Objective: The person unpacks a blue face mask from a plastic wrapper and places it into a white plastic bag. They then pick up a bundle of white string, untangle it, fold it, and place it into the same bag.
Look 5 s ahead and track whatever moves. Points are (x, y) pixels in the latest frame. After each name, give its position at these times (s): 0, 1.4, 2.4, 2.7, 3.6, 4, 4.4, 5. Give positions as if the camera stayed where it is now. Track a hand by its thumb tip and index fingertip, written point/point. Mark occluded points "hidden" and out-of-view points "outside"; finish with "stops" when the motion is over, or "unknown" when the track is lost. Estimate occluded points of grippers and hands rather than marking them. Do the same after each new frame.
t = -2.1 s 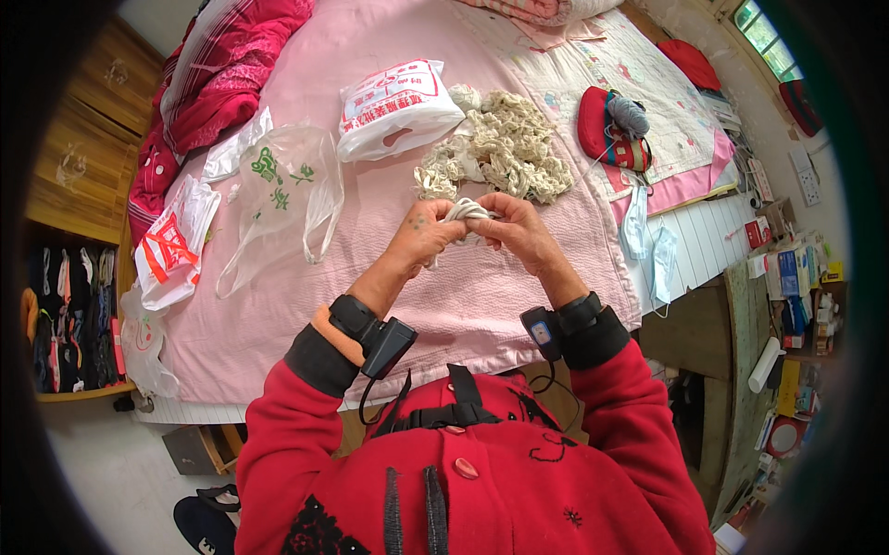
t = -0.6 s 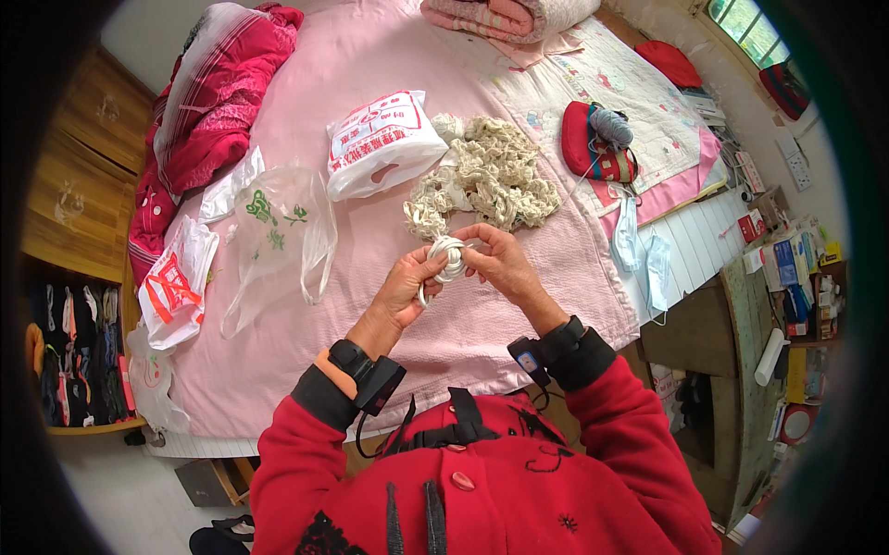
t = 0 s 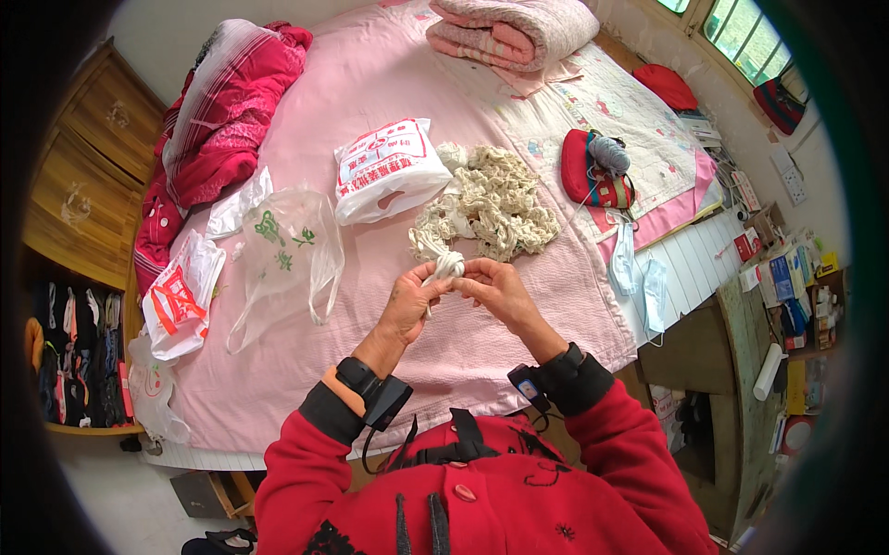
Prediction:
white string bundle: (446, 266) (468, 274) (462, 280) (465, 277) (471, 287) (485, 260) (480, 255) (493, 245)
left hand: (450, 278)/(452, 269) (444, 278)/(445, 279) (446, 278)/(449, 271) (451, 283)/(454, 271) (463, 281)/(466, 272) (458, 256)/(468, 252) (483, 257)/(474, 252) (470, 243)/(470, 246)
right hand: (457, 282)/(457, 277) (485, 281)/(482, 279) (484, 285)/(481, 275) (498, 268)/(485, 279) (487, 292)/(487, 283) (504, 267)/(497, 262) (493, 267)/(492, 258) (515, 255)/(509, 249)

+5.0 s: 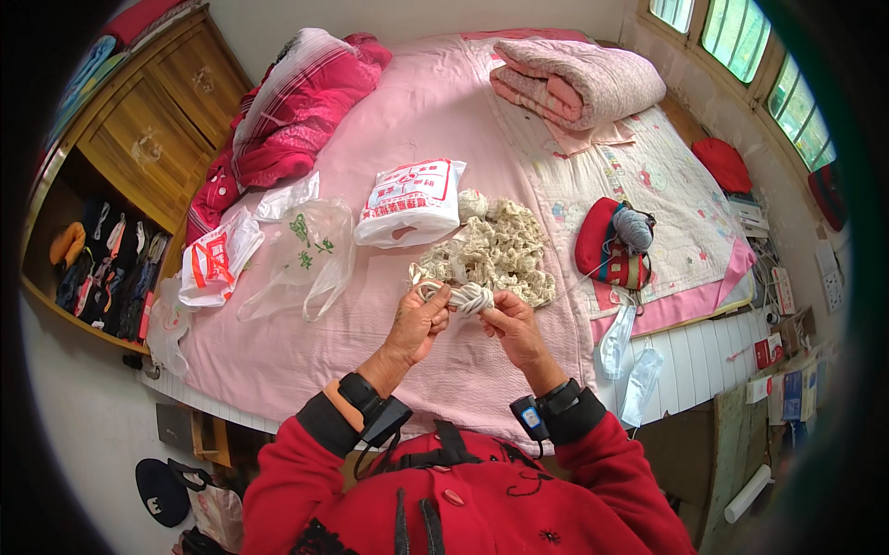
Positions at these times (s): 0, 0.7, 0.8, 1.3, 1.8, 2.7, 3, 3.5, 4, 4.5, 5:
white string bundle: (467, 297) (467, 300) (466, 307) (419, 327) (405, 347) (401, 330) (407, 318) (435, 273) (394, 247) hidden hidden
left hand: (444, 290)/(444, 292) (443, 302)/(440, 302) (441, 307)/(440, 304) (431, 322)/(443, 317) (403, 333)/(418, 332) (392, 350)/(401, 348) (394, 337)/(396, 328) (384, 232)/(385, 213) (383, 212)/(387, 213) (380, 184)/(385, 184) (378, 188)/(384, 188)
right hand: (485, 311)/(483, 304) (490, 308)/(485, 302) (488, 312)/(483, 306) (433, 335)/(431, 320) (418, 343)/(413, 336) (414, 327)/(414, 327) (421, 311)/(421, 309) (457, 262)/(461, 260) (418, 231)/(417, 232) (446, 196)/(451, 192) (393, 218)/(389, 214)

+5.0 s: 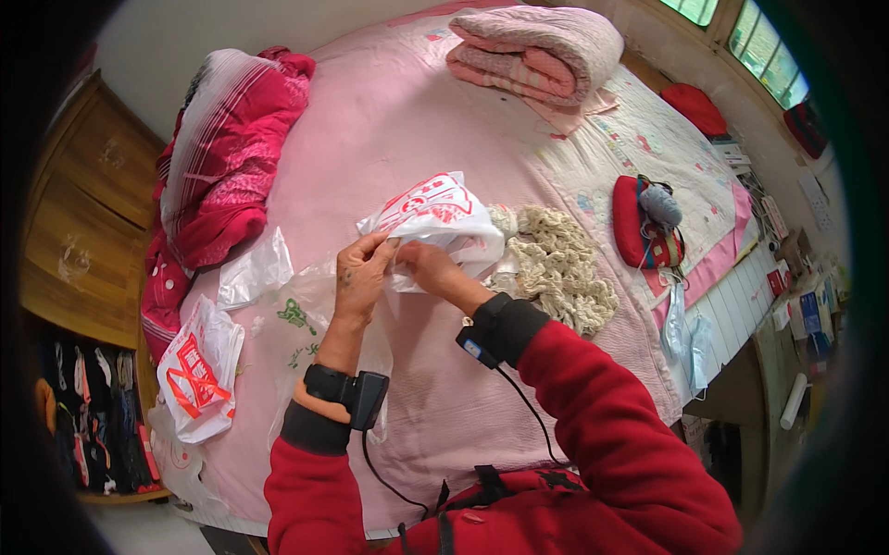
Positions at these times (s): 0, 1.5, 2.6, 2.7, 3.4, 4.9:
white plastic bag with red Chinese lettering: (435, 226) (419, 232) stops
pale yellow yarn ball: hidden (527, 284) (531, 268) (534, 269) (475, 366) (568, 406)
left hand: (396, 240)/(401, 237) (421, 281)/(415, 265) (435, 366)/(440, 352) (436, 367)/(441, 353) (482, 378)/(478, 340) (536, 420)/(538, 420)
right hand: (405, 263)/(398, 258) (561, 297)/(559, 273) (528, 282)/(528, 255) (528, 282)/(530, 251) (507, 347)/(491, 357) (560, 421)/(559, 383)

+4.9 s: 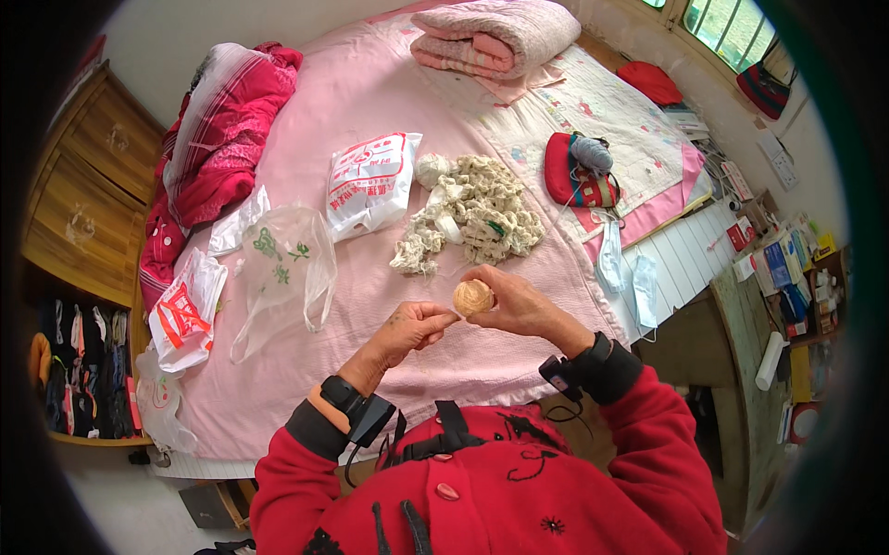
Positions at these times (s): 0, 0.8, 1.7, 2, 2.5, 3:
pale yellow yarn ball: (474, 297) (457, 292) (560, 189) (555, 188) (524, 194) (524, 194)
left hand: (451, 318)/(457, 323) (372, 256)/(371, 267) (413, 293)/(413, 298) (415, 288)/(415, 294) (434, 284)/(438, 290) (447, 281)/(448, 290)
right hand: (472, 317)/(469, 282) (461, 302)/(454, 286) (557, 199)/(565, 180) (551, 200)/(558, 179) (482, 252)/(475, 235) (445, 287)/(444, 277)

